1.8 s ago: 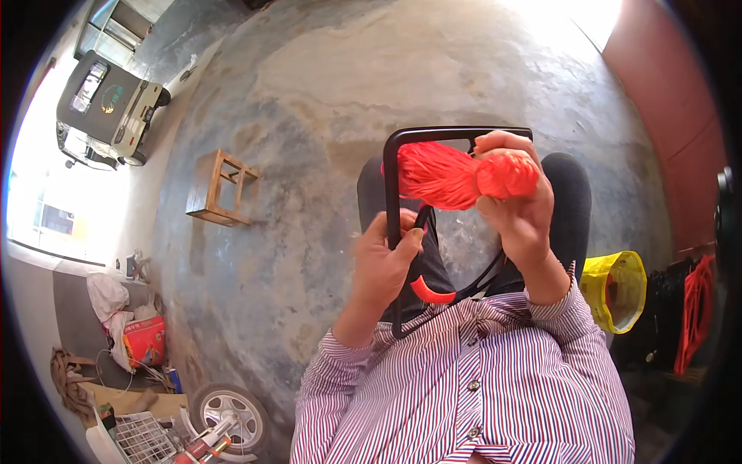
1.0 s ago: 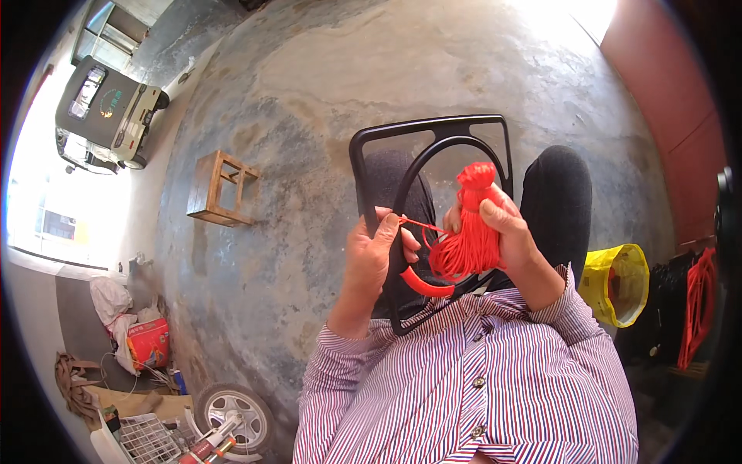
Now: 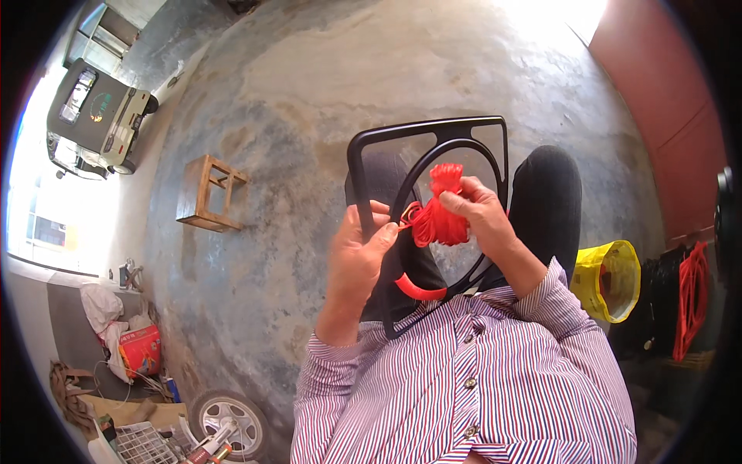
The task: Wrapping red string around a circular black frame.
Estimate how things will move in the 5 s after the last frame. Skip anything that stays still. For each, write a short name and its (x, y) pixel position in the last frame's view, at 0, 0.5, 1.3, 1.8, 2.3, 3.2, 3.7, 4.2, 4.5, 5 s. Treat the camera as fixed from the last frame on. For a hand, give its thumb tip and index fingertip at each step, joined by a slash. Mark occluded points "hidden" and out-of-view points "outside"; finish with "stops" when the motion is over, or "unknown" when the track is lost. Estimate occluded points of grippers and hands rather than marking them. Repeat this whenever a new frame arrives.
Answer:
black metal frame with inner ring: (438, 216) (439, 215) (435, 214) (428, 212) (425, 209) (422, 208) (420, 209) (432, 210) (445, 214) (452, 214)
bundle of red string: (443, 209) (395, 190) (480, 164) (498, 227) (452, 243) (456, 259) (458, 262) (462, 237) (445, 215) (414, 185)
left hand: (389, 224)/(391, 216) (396, 225)/(385, 201) (394, 226)/(393, 219) (388, 222)/(390, 218) (384, 225)/(381, 220) (382, 221)/(385, 222) (382, 221)/(382, 220) (387, 219)/(386, 219) (405, 226)/(403, 217) (416, 230)/(405, 196)
right hand: (444, 191)/(442, 178) (438, 192)/(427, 178) (530, 132)/(490, 118) (507, 196)/(476, 190) (442, 228)/(426, 220) (441, 253)/(438, 248) (445, 254)/(441, 246) (450, 239)/(454, 231) (438, 206)/(438, 190) (444, 185)/(429, 154)

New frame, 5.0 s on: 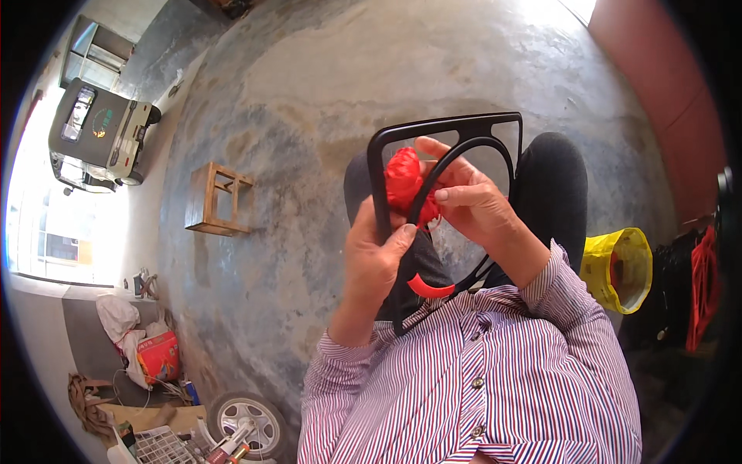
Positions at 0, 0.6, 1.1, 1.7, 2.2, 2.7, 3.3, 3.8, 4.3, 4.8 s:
black metal frame with inner ring: (450, 213) (447, 214) (418, 213) (441, 217) (448, 212) (450, 215) (420, 215) (436, 213) (442, 212) (445, 213)
bundle of red string: (408, 186) (417, 172) (544, 247) (474, 218) (402, 186) (420, 173) (488, 257) (450, 207) (395, 177) (438, 151)
left hand: (413, 231)/(401, 197) (410, 224)/(410, 213) (377, 221)/(380, 218) (400, 220)/(404, 222) (410, 222)/(402, 207) (414, 224)/(406, 197) (379, 213)/(383, 213) (394, 218)/(397, 215) (407, 219)/(391, 186) (410, 224)/(405, 206)
right hand: (438, 185)/(422, 153) (419, 197)/(429, 166) (583, 199)/(521, 227) (454, 197)/(464, 193) (445, 201)/(433, 183) (429, 196)/(431, 161) (512, 232)/(460, 218) (444, 183)/(446, 179) (449, 184)/(442, 170) (466, 159)/(462, 119)

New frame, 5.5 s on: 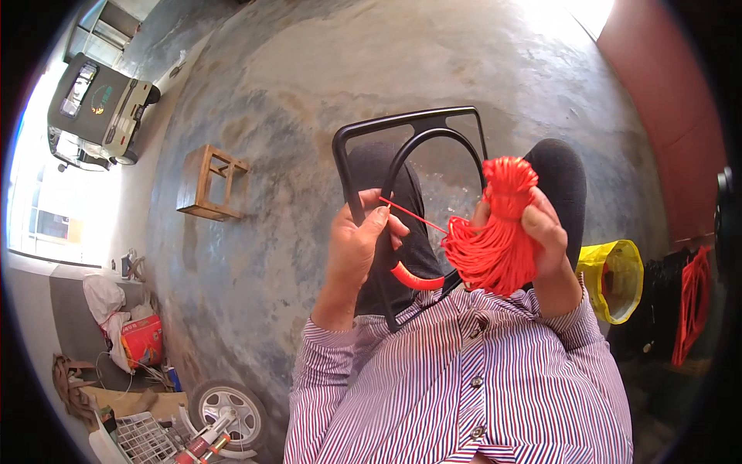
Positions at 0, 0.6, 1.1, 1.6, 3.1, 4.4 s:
black metal frame with inner ring: (424, 208) (446, 210) (439, 208) (450, 208) (431, 207) (453, 210)
bundle of red string: (499, 230) (449, 203) (398, 167) (427, 157) (504, 204) (420, 170)
left hand: (384, 205)/(390, 206) (404, 213)/(407, 210) (406, 213)/(393, 186) (419, 215)/(417, 206) (386, 202)/(390, 211) (421, 217)/(419, 209)
right hand: (535, 215)/(482, 178) (446, 182)/(449, 173) (450, 184)/(451, 171) (435, 177)/(448, 144) (527, 170)/(500, 173) (424, 191)/(434, 154)

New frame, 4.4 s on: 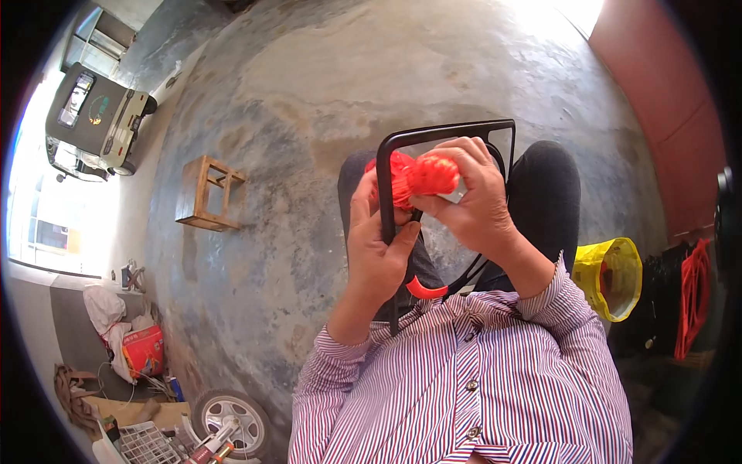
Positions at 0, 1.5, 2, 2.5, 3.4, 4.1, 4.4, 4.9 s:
black metal frame with inner ring: (446, 216) (434, 212) (433, 210) (424, 208) (447, 212) (447, 214) (444, 213) (451, 215)
bundle of red string: (413, 177) (568, 421) (507, 232) (468, 245) (441, 199) (399, 182) (438, 156) (479, 184)
left hand: (415, 224)/(413, 216) (402, 228)/(399, 224) (397, 225)/(396, 225) (383, 217)/(389, 218) (407, 226)/(404, 214) (413, 224)/(410, 219) (411, 224)/(411, 216) (424, 224)/(417, 217)
right hand: (417, 198)/(426, 161) (679, 379)/(662, 396) (542, 190)/(489, 178) (477, 243)/(448, 211) (428, 192)/(433, 177) (422, 205)/(426, 169) (457, 166)/(458, 132) (509, 218)/(516, 149)

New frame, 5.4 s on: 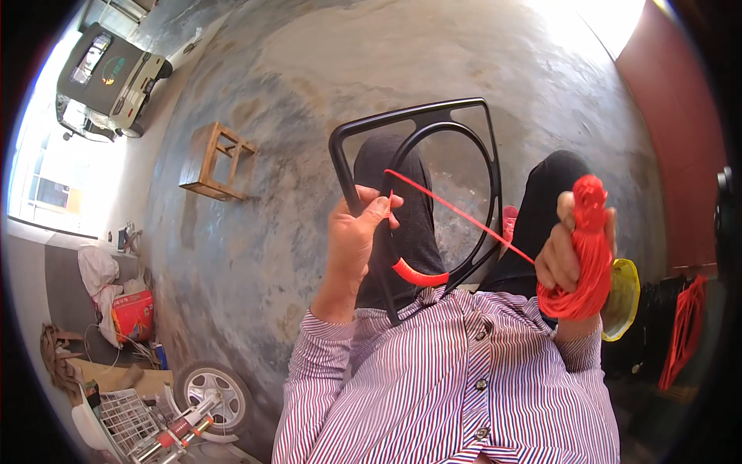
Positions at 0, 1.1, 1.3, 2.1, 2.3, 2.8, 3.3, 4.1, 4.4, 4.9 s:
black metal frame with inner ring: (427, 201) (460, 208) (472, 210) (470, 212) (473, 212) (464, 209) (459, 208) (420, 203) (445, 204) (467, 209)
bundle of red string: (584, 253) (486, 206) (484, 198) (430, 166) (432, 166) (456, 163) (476, 156) (546, 273) (493, 221) (435, 171)
left hand: (384, 196)/(385, 197) (421, 205)/(426, 210) (433, 218)/(436, 219) (434, 216)/(430, 193) (438, 219)/(437, 205) (434, 208)/(437, 195) (425, 201)/(423, 189) (376, 192)/(380, 199) (403, 196)/(407, 205) (438, 213)/(436, 203)
right hand: (611, 204)/(575, 216) (470, 192)/(487, 179) (466, 181)/(477, 168) (464, 186)/(481, 170) (444, 192)/(457, 162) (452, 191)/(468, 150) (488, 182)/(504, 140) (567, 262)/(533, 234) (483, 207)/(489, 201) (474, 175)/(456, 157)

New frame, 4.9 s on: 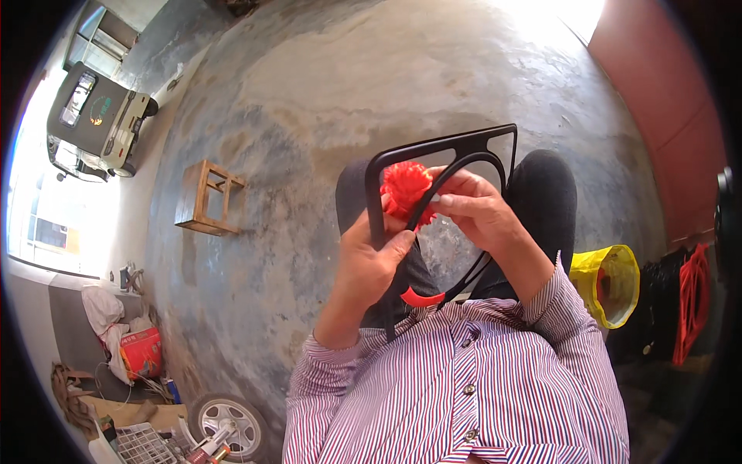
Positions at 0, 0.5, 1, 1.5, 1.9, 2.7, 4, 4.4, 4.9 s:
black metal frame with inner ring: (443, 225) (447, 228) (438, 226) (422, 222) (405, 224) (435, 226) (409, 223) (413, 223) (438, 227)
bundle of red string: (407, 193) (407, 186) (443, 173) (536, 248) (499, 279) (397, 197) (494, 278) (472, 248) (407, 195)
left hand: (414, 233)/(412, 223) (417, 237)/(414, 231) (410, 229)/(406, 221) (383, 215)/(385, 217) (359, 217)/(363, 221) (401, 231)/(400, 223) (369, 220)/(372, 219) (370, 218)/(374, 225) (401, 229)/(402, 223)
right hand: (445, 192)/(426, 176) (418, 211)/(427, 171) (448, 198)/(461, 161) (587, 216)/(514, 194) (518, 264)/(479, 240) (430, 198)/(416, 176) (527, 269)/(471, 231) (463, 227)/(456, 217) (418, 200)/(407, 186)

